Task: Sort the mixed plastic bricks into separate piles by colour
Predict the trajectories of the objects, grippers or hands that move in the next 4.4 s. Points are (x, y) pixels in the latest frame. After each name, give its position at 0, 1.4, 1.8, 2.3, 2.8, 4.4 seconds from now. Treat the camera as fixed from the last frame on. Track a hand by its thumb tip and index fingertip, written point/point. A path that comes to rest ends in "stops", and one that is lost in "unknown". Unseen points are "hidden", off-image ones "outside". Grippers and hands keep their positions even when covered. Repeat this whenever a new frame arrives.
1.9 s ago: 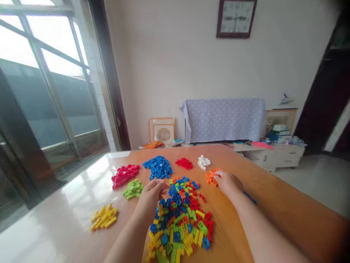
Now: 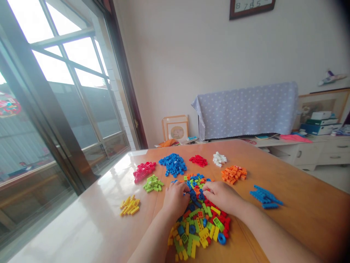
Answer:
round blue brick: hidden (177, 182) (177, 182) (178, 181) (175, 175) hidden
right hand: (206, 192)/(206, 194) (211, 184)/(210, 188) stops

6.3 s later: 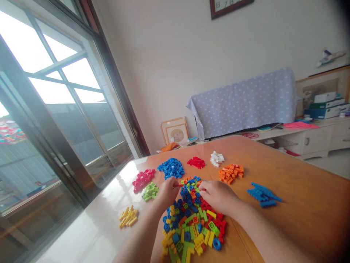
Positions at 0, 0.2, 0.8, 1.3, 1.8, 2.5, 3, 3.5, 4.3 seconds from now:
small orange brick: (182, 187) (185, 188) (219, 171) hidden hidden hidden hidden hidden hidden
right hand: (202, 191)/(202, 194) (200, 191)/(198, 191) (218, 172)/(217, 172) (227, 170)/(229, 170) (224, 169)/(226, 167) (195, 203)/(192, 195) (201, 200)/(201, 201) (195, 201)/(193, 198) (205, 187)/(207, 190)

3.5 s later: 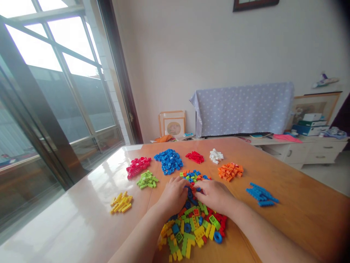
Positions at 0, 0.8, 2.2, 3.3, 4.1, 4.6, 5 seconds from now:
small orange brick: hidden hidden hidden hidden (194, 187) (196, 186) (229, 180)
left hand: (187, 189)/(192, 188) (188, 190)/(194, 187) (195, 193)/(197, 191) (190, 189)/(193, 192) (189, 188)/(190, 189) (196, 186)/(194, 184) (185, 180)/(186, 178)
right hand: (197, 193)/(195, 191) (209, 181)/(210, 184) (228, 179)/(226, 180) (212, 182)/(208, 183) (202, 190)/(196, 185) (200, 189)/(200, 189) (232, 183)/(229, 183)

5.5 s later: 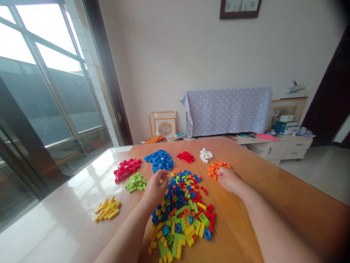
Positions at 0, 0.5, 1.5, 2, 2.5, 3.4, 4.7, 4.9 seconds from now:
left hand: (168, 178)/(169, 175) (164, 181)/(166, 179) (177, 200)/(181, 198) (183, 201)/(186, 195) (158, 175)/(156, 174) (156, 172)/(155, 169) (184, 173)/(184, 172) (182, 175)/(184, 173)
right hand: (221, 179)/(219, 179) (202, 190)/(199, 191) (194, 191)/(191, 189) (193, 190)/(191, 190) (196, 188)/(195, 190) (197, 186)/(195, 189) stops

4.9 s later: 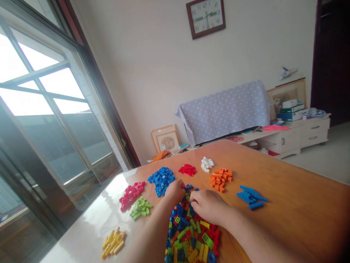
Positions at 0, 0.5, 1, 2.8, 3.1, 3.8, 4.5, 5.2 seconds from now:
left hand: (183, 192)/(185, 189) (182, 198)/(181, 195) (182, 201)/(180, 203) (169, 197)/(168, 201) (169, 198)/(169, 202) (171, 206)/(173, 202) (177, 203)/(177, 197) (175, 201)/(174, 195)
right hand: (195, 202)/(196, 205) (197, 204)/(196, 206) (187, 210)/(187, 207) unknown

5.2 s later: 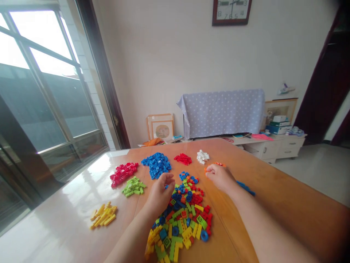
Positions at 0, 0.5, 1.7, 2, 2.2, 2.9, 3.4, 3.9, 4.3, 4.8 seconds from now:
left hand: (176, 183)/(174, 178) (170, 181)/(170, 179) (174, 198)/(180, 195) (172, 196)/(178, 194) (173, 199)/(179, 195) (172, 195)/(176, 193) (174, 195)/(177, 193) (186, 194)/(186, 194) (187, 192)/(185, 193) (183, 192)/(183, 191)
right hand: (207, 175)/(207, 174) (216, 176)/(214, 173) (197, 203)/(193, 202) (204, 198)/(201, 197) (203, 205)/(198, 205) (206, 208)/(203, 208) (204, 206)/(201, 206) (195, 195)/(195, 194) (192, 192)/(189, 188) (192, 191)/(190, 190)

